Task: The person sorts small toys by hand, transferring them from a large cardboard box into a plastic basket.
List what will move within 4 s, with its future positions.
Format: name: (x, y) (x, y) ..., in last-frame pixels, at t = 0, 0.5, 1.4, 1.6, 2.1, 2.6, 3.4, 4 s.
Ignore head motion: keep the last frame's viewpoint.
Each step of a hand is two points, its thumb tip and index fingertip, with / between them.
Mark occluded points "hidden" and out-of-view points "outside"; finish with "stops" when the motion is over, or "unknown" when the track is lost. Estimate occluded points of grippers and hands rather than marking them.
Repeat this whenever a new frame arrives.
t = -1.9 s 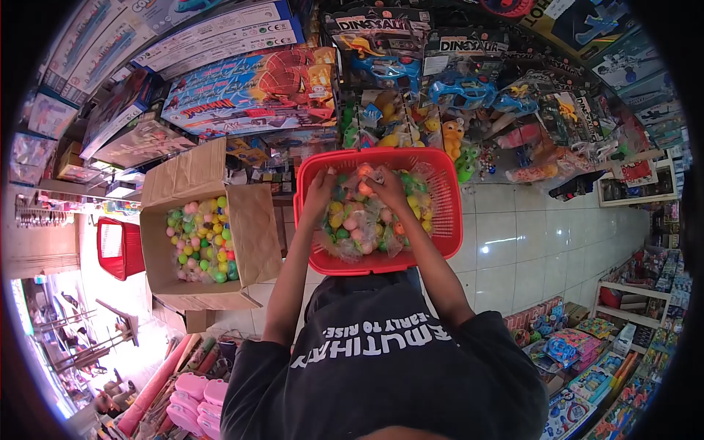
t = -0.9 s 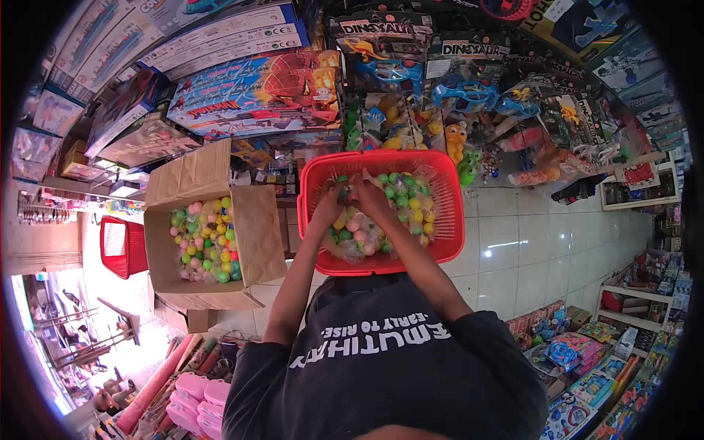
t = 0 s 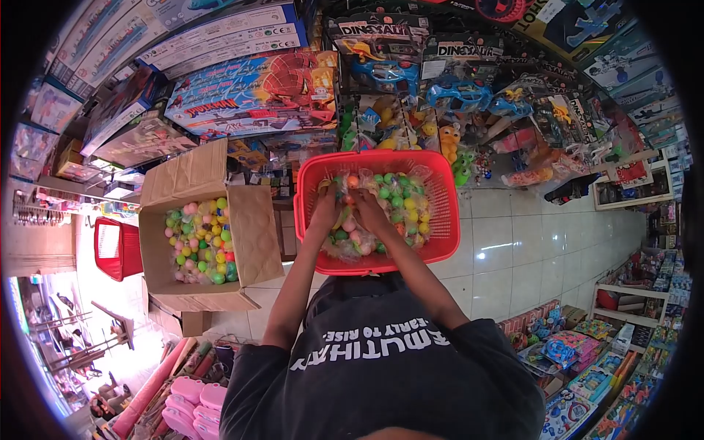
left hand: (340, 201)/(336, 183) (343, 247)/(348, 243) (334, 324)/(334, 323) (316, 329)/(318, 329) (262, 339)/(264, 334) (180, 307)/(181, 301) (207, 248)/(208, 242) (192, 242)/(198, 235)
right hand: (358, 210)/(351, 190) (382, 240)/(378, 230) (389, 295)/(391, 292) (376, 294)/(379, 293) (281, 325)/(284, 321) (207, 286)/(209, 282) (245, 241)/(250, 231) (211, 249)/(214, 235)

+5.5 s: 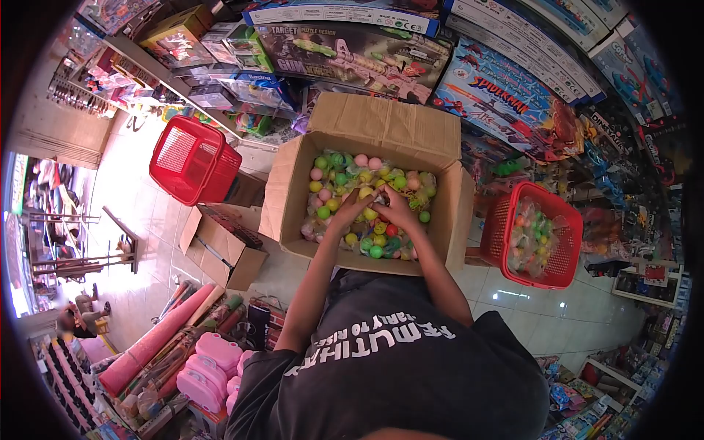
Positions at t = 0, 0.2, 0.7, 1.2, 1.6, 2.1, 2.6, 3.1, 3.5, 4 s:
bag of yellow balls: (364, 197) (361, 203) (338, 196) (363, 211) (429, 241) (508, 291) (531, 266) (540, 233) stops
bag of yellow balls: hidden hidden (368, 185) (388, 203) (444, 247) (518, 299) (548, 286) (527, 258) (519, 260) (521, 264)
left hand: (369, 192)/(366, 188) (360, 190)/(360, 187) (324, 183)/(329, 182) (356, 197)/(360, 196) (425, 226)/(431, 229) (514, 277)/(515, 279) (533, 251)/(536, 253) (543, 219)/(540, 222) (543, 214)/(538, 218) (545, 220)/(539, 220)
right hand: (370, 205)/(376, 195) (372, 202)/(371, 194) (365, 185)/(374, 181) (396, 207)/(401, 206) (452, 249)/(460, 239) (533, 301)/(531, 294) (557, 292)/(559, 283) (530, 258)/(535, 247) (522, 270)/(522, 253) (550, 246)/(549, 226)

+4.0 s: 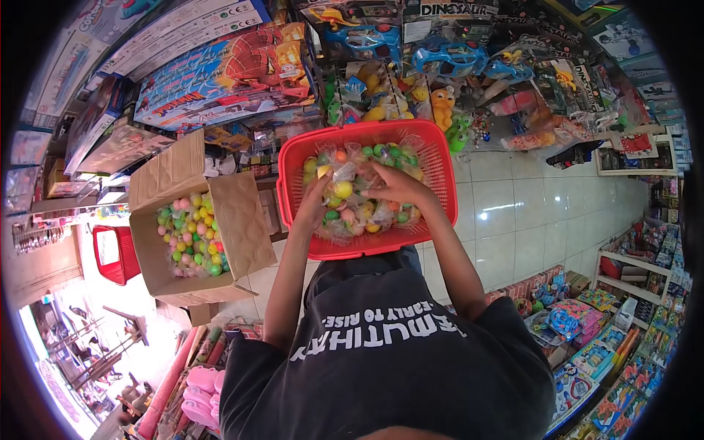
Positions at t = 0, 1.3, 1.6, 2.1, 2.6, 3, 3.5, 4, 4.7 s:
bag of yellow balls: (341, 185) (322, 188) (323, 186) (352, 162) stops
left hand: (328, 171)/(338, 169) (316, 172)/(325, 170) (316, 170)/(324, 166) (328, 151)/(336, 150) (335, 175)/(337, 156) (334, 176)/(335, 157) (336, 183)/(338, 166) (338, 266)/(347, 263) (341, 296)/(339, 292)
right hand: (369, 194)/(361, 168) (351, 197)/(361, 183) (357, 201)/(362, 183) (351, 173)/(358, 153) (350, 177)/(361, 157) (351, 173)/(361, 158) (350, 177)/(363, 151) (397, 233)/(389, 236) (380, 267)/(381, 265)

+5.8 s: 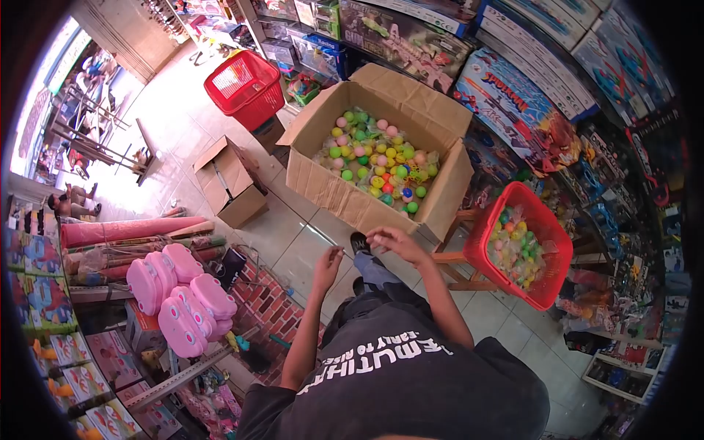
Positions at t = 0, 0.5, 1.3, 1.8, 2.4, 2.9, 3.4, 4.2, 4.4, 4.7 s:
bag of yellow smiley balls: hidden hidden hidden hidden hidden hidden (351, 150) (403, 164) (429, 195) (473, 266)
bag of yellow balls: hidden hidden hidden hidden hidden hidden (373, 154) (414, 175) (438, 203) (475, 272)
left hand: (341, 253)/(341, 249) (344, 145)/(346, 139) (350, 146)/(352, 144) (359, 154)/(366, 139) (352, 145)/(351, 139) (347, 133)/(345, 133) (357, 143)/(353, 145) (404, 171)/(406, 168) (430, 200)/(433, 197) (473, 271)/(476, 265)
right hand: (376, 239)/(369, 239) (383, 162)/(385, 160) (375, 170)/(372, 166) (375, 154)/(375, 151) (387, 151)/(388, 146) (373, 151)/(381, 140) (370, 157)/(380, 155) (411, 176)/(421, 183) (439, 207)/(448, 210) (478, 279)/(485, 281)

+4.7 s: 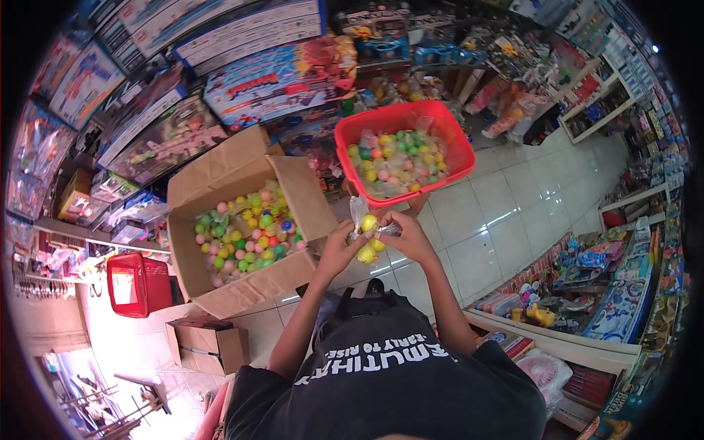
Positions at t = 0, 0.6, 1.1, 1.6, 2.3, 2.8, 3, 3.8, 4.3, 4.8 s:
bag of yellow smiley balls: (363, 233) (400, 203) (388, 150) (386, 145) (398, 162) (399, 162) (398, 165) (398, 175) (398, 175) hidden
bag of yellow balls: (374, 231) (444, 194) (428, 163) (418, 182) (420, 182) (421, 182) (421, 182) (421, 182) (421, 182) hidden
left hand: (368, 235)/(367, 226) (403, 201)/(398, 189) (390, 148)/(386, 146) (385, 142)/(380, 137) (405, 163)/(400, 162) (401, 166)/(399, 152) (400, 169)/(399, 154) (408, 170)/(402, 161) (406, 253)/(405, 252) (367, 308)/(367, 308)
right hand: (378, 235)/(386, 228) (450, 197)/(455, 196) (432, 165)/(434, 160) (421, 186)/(422, 180) (417, 176)/(414, 171) (407, 163)/(405, 154) (410, 164)/(407, 158) (437, 157)/(434, 153) (435, 226)/(434, 229) (401, 247)/(402, 248)

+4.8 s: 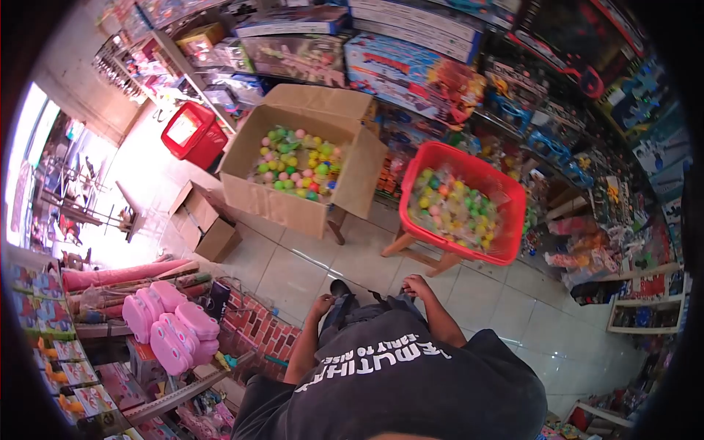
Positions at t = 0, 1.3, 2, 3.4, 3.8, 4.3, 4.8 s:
bag of pink balls: hidden hidden hidden (257, 151) (256, 152) (264, 155) (286, 159)
bag of pink balls: hidden hidden hidden hidden (280, 174) (290, 167) (314, 175)
left hand: (334, 297)/(334, 298) (233, 152)/(236, 147) (256, 185)/(263, 179) (257, 156)/(255, 148) (256, 158)/(255, 147) (259, 155)/(261, 150) (279, 162)/(285, 152)
right hand: (402, 278)/(402, 281) (272, 181)/(276, 177) (262, 178)/(268, 169) (273, 169)/(275, 162) (280, 185)/(278, 174) (290, 166)/(295, 168) (321, 175)/(330, 170)

